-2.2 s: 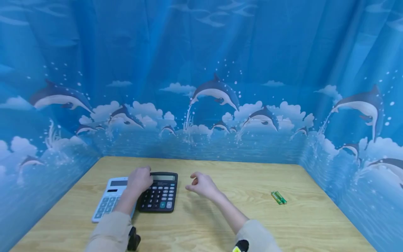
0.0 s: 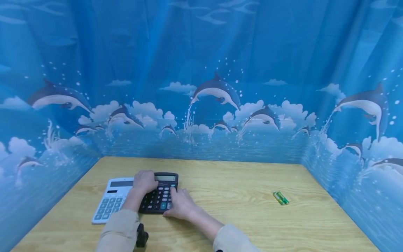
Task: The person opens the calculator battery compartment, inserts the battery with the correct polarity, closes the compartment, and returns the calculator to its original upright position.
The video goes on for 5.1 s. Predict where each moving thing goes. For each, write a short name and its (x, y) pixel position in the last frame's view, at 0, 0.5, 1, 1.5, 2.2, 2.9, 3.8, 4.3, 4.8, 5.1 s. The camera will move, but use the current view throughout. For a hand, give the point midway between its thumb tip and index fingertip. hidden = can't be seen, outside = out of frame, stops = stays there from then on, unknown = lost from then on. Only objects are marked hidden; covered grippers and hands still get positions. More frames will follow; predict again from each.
black calculator: (159, 193) (160, 192) (161, 191) (164, 184) (172, 181) (177, 180) (189, 177) (192, 169) (194, 168) (195, 168)
left hand: (154, 183) (154, 180) (153, 176) (154, 172) (160, 167) (165, 166) (180, 165) (185, 162) (186, 164) (186, 166)
right hand: (166, 201) (168, 200) (169, 197) (176, 187) (184, 182) (188, 183) (198, 178) stops

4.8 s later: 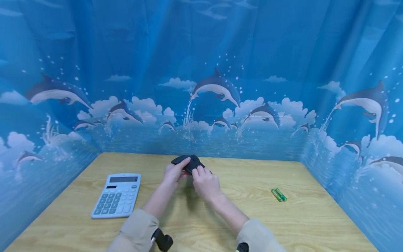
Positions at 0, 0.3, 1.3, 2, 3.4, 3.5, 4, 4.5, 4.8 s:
black calculator: (193, 165) (194, 165) (202, 179) (207, 187) (212, 196) stops
black battery cover: hidden hidden (199, 163) (206, 171) (211, 182) stops
left hand: (186, 161) (185, 162) (190, 169) (195, 174) (199, 186) stops
right hand: (196, 174) (194, 175) (213, 169) (215, 176) (219, 186) stops

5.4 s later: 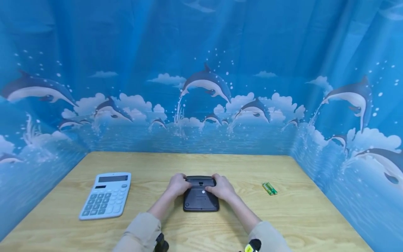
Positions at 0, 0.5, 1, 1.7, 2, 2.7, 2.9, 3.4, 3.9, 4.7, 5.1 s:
right hand: (208, 182) (206, 181) (200, 182) stops

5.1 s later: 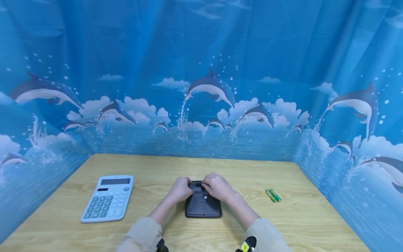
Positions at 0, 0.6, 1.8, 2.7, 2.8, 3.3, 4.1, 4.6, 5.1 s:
black battery cover: (201, 184) (201, 183) (201, 183) (201, 182) (200, 182) (201, 182) (209, 178) (220, 177) (231, 178)
right hand: (201, 185) (201, 183) (201, 182) (201, 180) (201, 180) (201, 181) (209, 179) (221, 178) (231, 179)

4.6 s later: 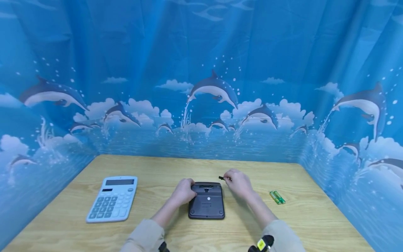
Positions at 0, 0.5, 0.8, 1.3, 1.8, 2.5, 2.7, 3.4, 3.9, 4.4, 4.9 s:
black battery cover: (224, 178) (234, 180) (240, 180) (246, 182) (246, 183) (246, 184) (246, 184) stops
right hand: (224, 179) (234, 180) (239, 182) (247, 185) (247, 185) (246, 187) (246, 188) (249, 183) (261, 187) (269, 189) (273, 194)

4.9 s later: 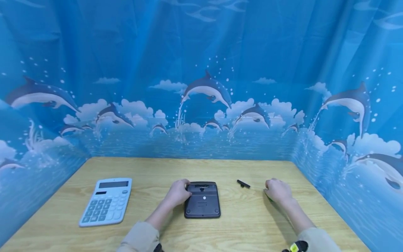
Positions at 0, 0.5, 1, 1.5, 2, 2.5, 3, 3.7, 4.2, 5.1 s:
green battery: hidden hidden (263, 190) (261, 190) (261, 187) (256, 179) (248, 181) (234, 177) (216, 176) (202, 177)
right hand: (267, 191) (267, 191) (265, 192) (261, 193) (261, 190) (255, 180) (247, 177) (232, 174) (214, 173) (200, 177)

